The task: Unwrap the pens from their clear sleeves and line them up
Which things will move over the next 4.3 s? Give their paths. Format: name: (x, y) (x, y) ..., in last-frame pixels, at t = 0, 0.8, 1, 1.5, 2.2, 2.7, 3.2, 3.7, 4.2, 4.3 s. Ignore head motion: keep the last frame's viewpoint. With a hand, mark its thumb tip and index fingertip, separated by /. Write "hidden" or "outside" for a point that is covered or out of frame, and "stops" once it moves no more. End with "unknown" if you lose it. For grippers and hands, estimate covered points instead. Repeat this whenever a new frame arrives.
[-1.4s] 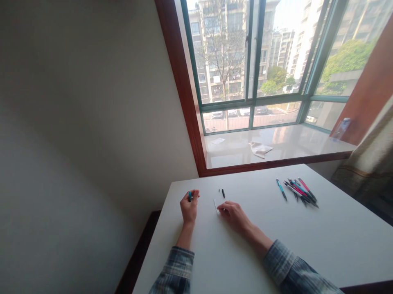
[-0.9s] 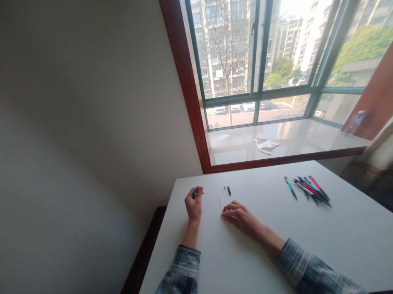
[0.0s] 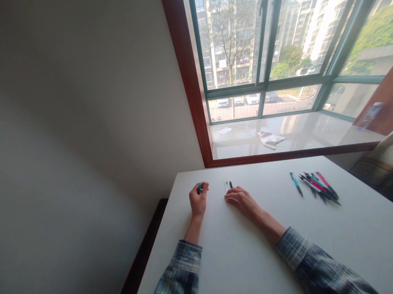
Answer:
teal pen barrel: (200, 189) (201, 188) (201, 189) (203, 188) (205, 189) (221, 195) (218, 193) (213, 190) (215, 192) (217, 191)
thin pen refill: (225, 190) (232, 188) (232, 188) (235, 187) (232, 190) stops
left hand: (208, 183)/(207, 186) (209, 182)/(209, 185) (209, 183)/(209, 186) (211, 183)/(212, 185) (213, 183)/(214, 185) (230, 192)/(230, 198) (228, 190)/(228, 188) (220, 188)/(221, 186) (216, 184)/(221, 182) (219, 185)/(223, 182)
right hand: (226, 199)/(224, 201) (230, 199)/(227, 201) (231, 199)/(227, 200) (232, 199)/(229, 199) (232, 197)/(229, 195) (231, 197)/(227, 188) (233, 192)/(228, 185) (232, 187)/(226, 179) (222, 201)/(225, 197) (221, 203)/(224, 200)

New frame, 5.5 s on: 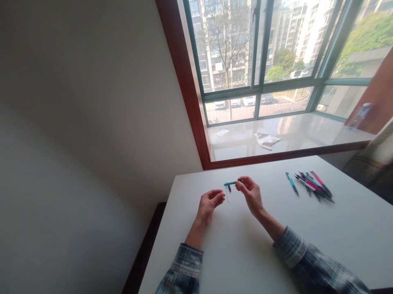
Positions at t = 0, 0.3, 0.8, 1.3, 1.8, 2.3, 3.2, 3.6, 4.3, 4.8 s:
teal pen barrel: (232, 183) (239, 189) (234, 194) stops
left hand: (224, 193)/(223, 192) (223, 193)/(221, 191) (221, 192)/(219, 191) (222, 193)/(219, 191) (222, 192)/(221, 191) (224, 193)/(223, 192) (231, 197)/(228, 189) (232, 202)/(227, 186) (230, 200)/(227, 184) (228, 200)/(226, 185)
right hand: (238, 182)/(238, 181) (243, 193)/(242, 191) (239, 202)/(235, 197) (239, 203)/(232, 199) (237, 202)/(231, 199) (235, 198)/(231, 195) (236, 188)/(235, 188) (230, 187)/(226, 188) stops

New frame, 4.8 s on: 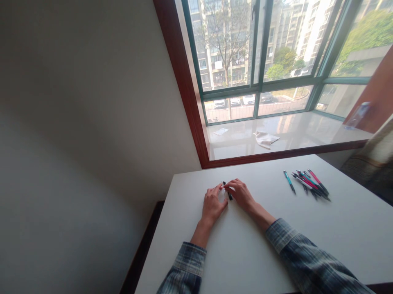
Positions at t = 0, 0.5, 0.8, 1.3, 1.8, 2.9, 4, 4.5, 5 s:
teal pen with black ends: (290, 182) (290, 182) (290, 182) (290, 182) (290, 182) (291, 179) (223, 189) (228, 191) (225, 189)
left hand: (225, 199)/(223, 184) (225, 199)/(224, 184) (225, 199)/(224, 184) (226, 198)/(224, 184) (226, 198)/(225, 183) (211, 187)/(208, 201) (224, 192)/(224, 187) (229, 194)/(231, 189) (226, 191)/(228, 189)
right hand: (226, 188)/(223, 189) (232, 189)/(229, 188) (232, 189)/(229, 188) (232, 189)/(229, 188) (232, 190)/(229, 188) (292, 187)/(294, 182) (235, 179)/(241, 187) (235, 179)/(243, 189) (233, 183)/(232, 184)

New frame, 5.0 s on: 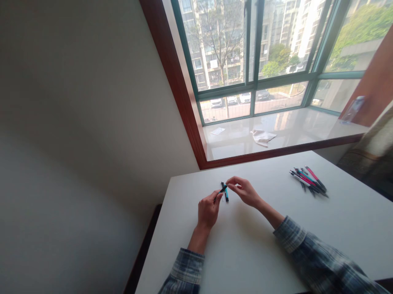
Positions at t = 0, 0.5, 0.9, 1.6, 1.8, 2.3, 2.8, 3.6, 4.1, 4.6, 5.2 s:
teal pen with black ends: (220, 193) (220, 192) (216, 192) (208, 195) (208, 195) (209, 194) (223, 201) (225, 198) (226, 197) (226, 196) (229, 198)
small silver pen tip: (227, 185) (227, 184) (233, 179) (226, 183) stops
black pen grip: (224, 188) (224, 188) (220, 187) (211, 189) (211, 189) (212, 188) (228, 198) (228, 194) (229, 192) stops
left hand: (222, 194)/(224, 192) (222, 194)/(225, 194) (218, 192)/(222, 199) (211, 194)/(216, 199) (210, 194)/(215, 198) (210, 194)/(216, 195) (227, 200)/(230, 202) (226, 198)/(228, 205) (226, 197)/(229, 204) (226, 196)/(229, 203) (230, 197)/(235, 204)
right hand: (228, 185)/(227, 187) (228, 184)/(226, 186) (234, 181)/(232, 180) (227, 184)/(225, 184) (226, 184)/(224, 184) (231, 188)/(230, 185) (230, 191)/(244, 199) (231, 191)/(229, 185) (233, 191)/(230, 180) stops

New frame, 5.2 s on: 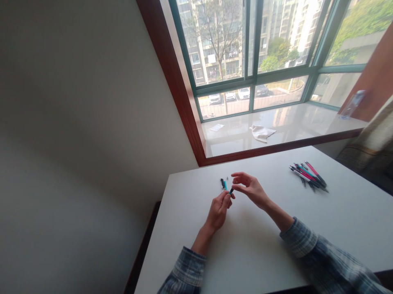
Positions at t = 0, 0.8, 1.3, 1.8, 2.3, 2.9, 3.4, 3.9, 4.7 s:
teal pen with black ends: (228, 195) (228, 194) (229, 200) (222, 195) (214, 195) (213, 194) (213, 195) (217, 192) (209, 193)
black pen grip: (232, 190) (231, 187) (238, 180) (240, 183) (238, 188) (229, 183) stops
thin pen refill: hidden hidden (234, 188) (218, 181) (210, 179) (209, 178) (210, 178) (221, 182) (227, 181)
left hand: (230, 194)/(235, 201) (228, 191)/(235, 199) (232, 195)/(237, 200) (222, 190)/(227, 191) (213, 188)/(218, 188) (211, 188)/(217, 187) (213, 188)/(217, 188) (220, 190)/(221, 196) (219, 189)/(220, 190)
right hand: (233, 186)/(231, 176) (234, 187)/(231, 176) (242, 179)/(238, 166) (240, 184)/(237, 182) (240, 193)/(234, 182) (232, 187)/(228, 168) (231, 184)/(228, 172) (221, 189)/(219, 188) (227, 183)/(226, 184)

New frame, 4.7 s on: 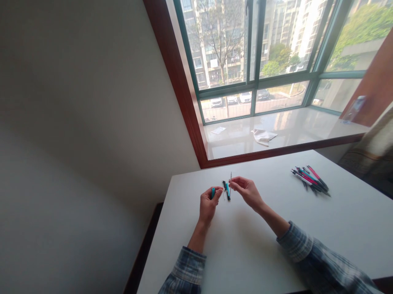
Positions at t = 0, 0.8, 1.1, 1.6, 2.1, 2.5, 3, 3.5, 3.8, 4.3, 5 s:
teal pen with black ends: (213, 193) (200, 191) (199, 192) (202, 192) (202, 192) (202, 192) (203, 191) (204, 192) (204, 192) (205, 192) (213, 194)
thin pen refill: (231, 182) (220, 191) (230, 189) (232, 190) (232, 190) (231, 190) (231, 190) (231, 191) (231, 191) (231, 191) hidden
left hand: (223, 189)/(223, 191) (210, 186)/(210, 186) (209, 186)/(209, 186) (211, 187)/(212, 187) (212, 187)/(213, 187) (213, 187)/(213, 187) (213, 186)/(213, 187) (214, 187)/(214, 188) (214, 187)/(215, 188) (215, 187)/(216, 187) (221, 188)/(224, 190)
right hand: (231, 183)/(229, 184) (228, 197)/(225, 197) (235, 193)/(233, 192) (235, 191)/(233, 193) (237, 194)/(233, 196) (236, 195)/(231, 196) (235, 194)/(230, 195) (239, 184)/(236, 184) (237, 184)/(234, 184) (236, 184)/(233, 184) (231, 188)/(227, 180)

